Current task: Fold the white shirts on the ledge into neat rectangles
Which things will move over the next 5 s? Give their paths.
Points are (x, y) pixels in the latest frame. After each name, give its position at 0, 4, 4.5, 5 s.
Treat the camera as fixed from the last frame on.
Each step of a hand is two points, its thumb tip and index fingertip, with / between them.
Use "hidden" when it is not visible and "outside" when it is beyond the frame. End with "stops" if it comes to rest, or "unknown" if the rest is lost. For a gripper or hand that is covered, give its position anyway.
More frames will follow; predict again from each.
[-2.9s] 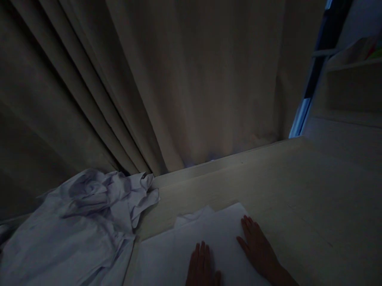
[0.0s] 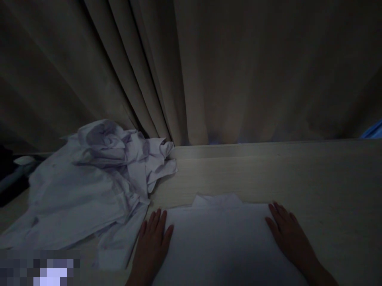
right hand: (268, 222)/(269, 206) (156, 238)/(165, 213) (217, 225)/(223, 207) (240, 232)/(245, 211)

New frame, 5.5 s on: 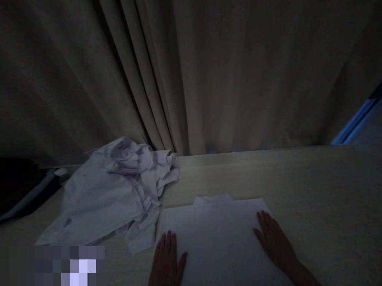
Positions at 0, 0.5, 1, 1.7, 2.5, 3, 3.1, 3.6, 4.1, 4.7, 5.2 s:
left hand: (182, 255)/(175, 236) (185, 257)/(178, 237) (187, 228)/(179, 214) (185, 224)/(177, 210) (216, 223)/(212, 207) (199, 220)/(193, 206) (189, 221)/(183, 208) (171, 243)/(168, 224) outside/(164, 266) outside outside/(170, 277)
right hand: (255, 232)/(258, 215) (260, 237)/(263, 219) (255, 221)/(260, 207) (257, 215)/(260, 203) (218, 219)/(219, 205) (227, 217)/(228, 202) (234, 215)/(237, 201) (262, 232)/(264, 213) (277, 274)/(276, 249) outside/(286, 268) (280, 278)/(284, 254)

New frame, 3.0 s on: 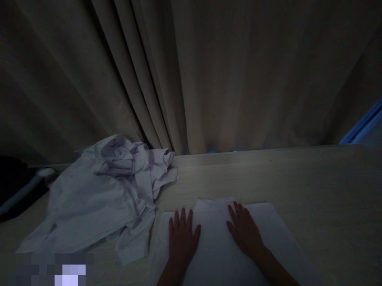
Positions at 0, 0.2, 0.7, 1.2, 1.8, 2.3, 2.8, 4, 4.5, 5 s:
white collared shirt: (220, 246) (220, 246) (220, 246) (220, 246) (220, 246) (220, 246) (220, 246) (222, 255) (230, 264) (237, 270)
left hand: (198, 226)/(191, 210) (186, 226)/(180, 212) (166, 253)/(163, 231) outside/(157, 281) outside outside outside/(166, 280) unknown
right hand: (228, 223)/(229, 206) (236, 220)/(239, 205) (267, 241)/(269, 220) outside/(283, 260) outside/(296, 283) outside/(292, 266) (293, 278)/(296, 253) (314, 273)/(309, 279) outside outside

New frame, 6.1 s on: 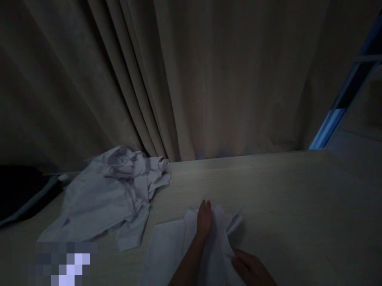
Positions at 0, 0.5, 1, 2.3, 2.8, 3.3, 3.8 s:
white collared shirt: (206, 248) (185, 256) (183, 259) (171, 265) (197, 258) (214, 262) (214, 265)
left hand: (210, 204)/(209, 203) (209, 227)/(203, 222) (181, 223)/(183, 227) (155, 230)/(158, 225) (186, 208)/(190, 205) (188, 222)/(189, 218) (164, 278)/(165, 265)
right hand: (228, 257)/(220, 250) (190, 260)/(183, 258) (166, 285)/(165, 258) outside (237, 262)/(233, 252) (290, 273)/(287, 269) outside/(285, 279)

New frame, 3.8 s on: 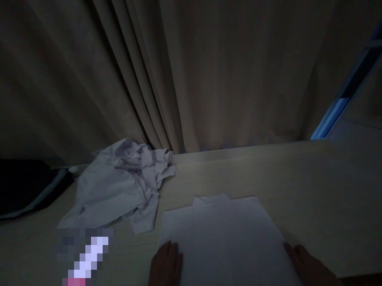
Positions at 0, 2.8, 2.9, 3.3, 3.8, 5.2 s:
white collared shirt: (222, 242) (221, 256) (226, 252) (217, 238) (217, 240) (215, 236)
left hand: (179, 254)/(178, 244) (182, 214)/(191, 206) (167, 230)/(178, 227) (160, 230)/(166, 217) (157, 236)/(171, 219) (192, 217)/(199, 209)

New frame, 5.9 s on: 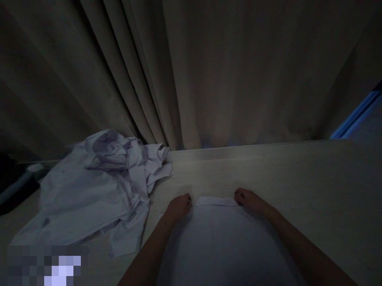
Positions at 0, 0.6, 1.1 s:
left hand: (192, 203)/(193, 203) (163, 217)/(164, 220) (171, 241)/(167, 224)
right hand: (237, 196)/(236, 197) (263, 203)/(262, 206) (261, 234)/(262, 216)

